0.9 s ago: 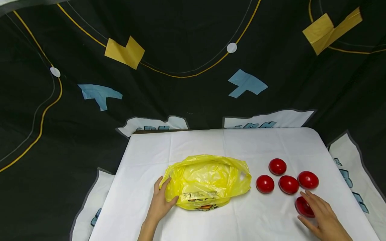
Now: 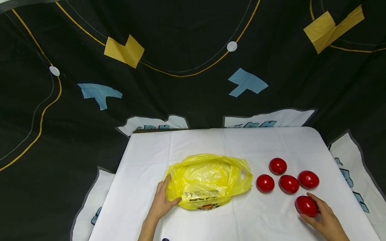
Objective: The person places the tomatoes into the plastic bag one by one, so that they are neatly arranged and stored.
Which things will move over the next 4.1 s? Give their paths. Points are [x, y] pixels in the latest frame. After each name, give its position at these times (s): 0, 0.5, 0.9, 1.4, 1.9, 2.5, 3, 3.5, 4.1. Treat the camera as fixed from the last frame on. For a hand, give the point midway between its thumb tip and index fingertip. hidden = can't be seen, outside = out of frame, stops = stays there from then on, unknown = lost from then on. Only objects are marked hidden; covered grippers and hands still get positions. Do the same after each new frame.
red tomato: [306, 206] [307, 207] [306, 207] [305, 208] [301, 209] [295, 207] [286, 206] [272, 202] [253, 198]
right hand: [296, 203] [298, 205] [298, 205] [297, 206] [292, 207] [286, 204] [277, 203] [264, 199] [246, 195]

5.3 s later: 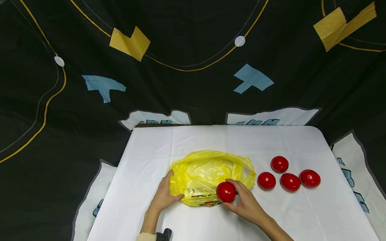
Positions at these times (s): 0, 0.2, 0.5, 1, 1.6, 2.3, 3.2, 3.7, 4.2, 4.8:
red tomato: [226, 192] [222, 190] [217, 188] [208, 187] [202, 187] [197, 185] [195, 184] [195, 184] [195, 185] [194, 187]
right hand: [219, 191] [215, 189] [210, 186] [202, 185] [196, 185] [191, 184] stops

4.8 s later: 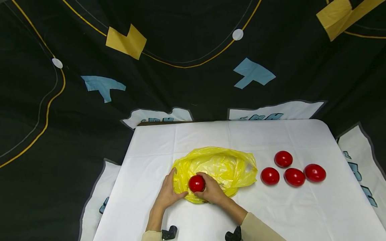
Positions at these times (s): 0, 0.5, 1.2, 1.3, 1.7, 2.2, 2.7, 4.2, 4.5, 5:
right hand: [191, 182] [191, 183] [202, 181] [205, 182] [224, 180] [239, 182] [252, 182] [269, 177] [267, 177] [266, 173]

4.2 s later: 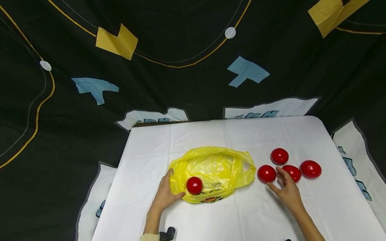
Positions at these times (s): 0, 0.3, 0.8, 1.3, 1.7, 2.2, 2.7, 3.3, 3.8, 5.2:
red tomato: [267, 174] [267, 174] [267, 173] [266, 174] [267, 174] [270, 175] [269, 174] [266, 173] [261, 176] [238, 178]
right hand: [266, 175] [264, 175] [262, 171] [262, 172] [262, 172] [265, 172] [265, 172] [261, 171] [255, 174] [232, 177]

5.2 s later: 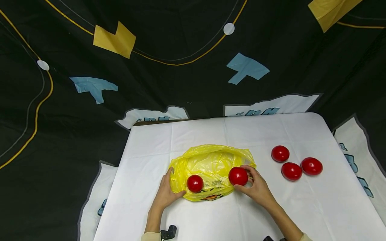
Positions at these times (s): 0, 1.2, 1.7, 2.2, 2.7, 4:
red tomato: [238, 177] [226, 179] [221, 180] [216, 180] [212, 182] [211, 185]
right hand: [232, 175] [221, 178] [216, 178] [210, 180] [207, 181] [206, 184]

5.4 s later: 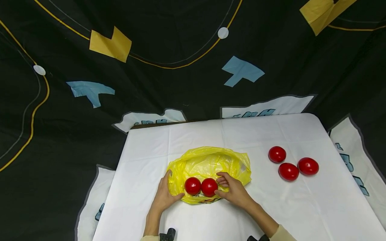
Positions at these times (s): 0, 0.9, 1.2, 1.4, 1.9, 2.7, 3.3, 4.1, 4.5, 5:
right hand: [211, 182] [226, 180] [233, 178] [238, 178] [259, 175] [277, 173] [283, 172] stops

